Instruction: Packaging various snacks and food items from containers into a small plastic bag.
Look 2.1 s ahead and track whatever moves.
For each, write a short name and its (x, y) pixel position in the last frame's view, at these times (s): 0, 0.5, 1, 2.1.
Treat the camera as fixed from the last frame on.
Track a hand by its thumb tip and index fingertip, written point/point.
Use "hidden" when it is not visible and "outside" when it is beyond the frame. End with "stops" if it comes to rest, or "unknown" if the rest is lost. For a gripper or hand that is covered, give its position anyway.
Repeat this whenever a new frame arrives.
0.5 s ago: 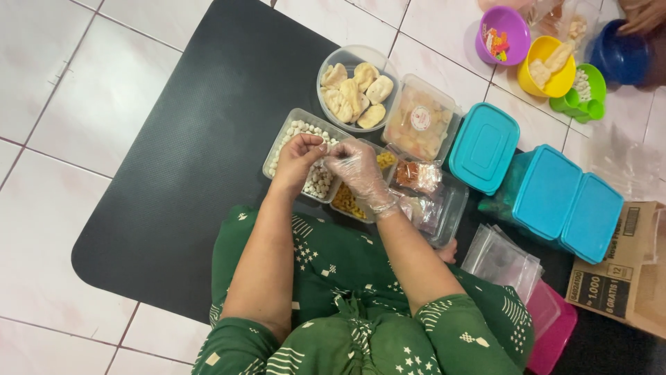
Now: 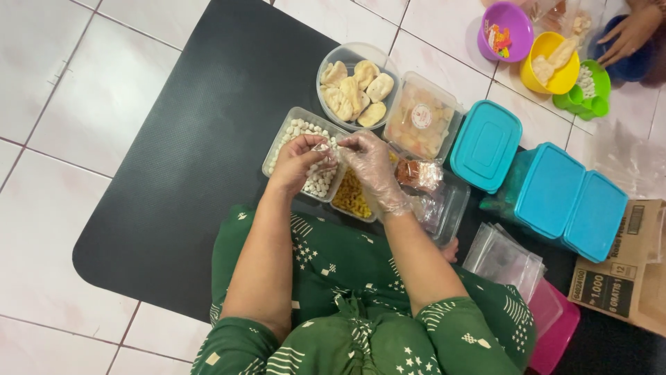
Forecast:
left hand: (329, 154)/(325, 142) (327, 152)/(326, 142) (328, 149)/(325, 139) (334, 152)/(339, 146)
right hand: (338, 154)/(335, 142) (327, 161)/(330, 147) (323, 162)/(326, 153) (336, 156)/(332, 147)

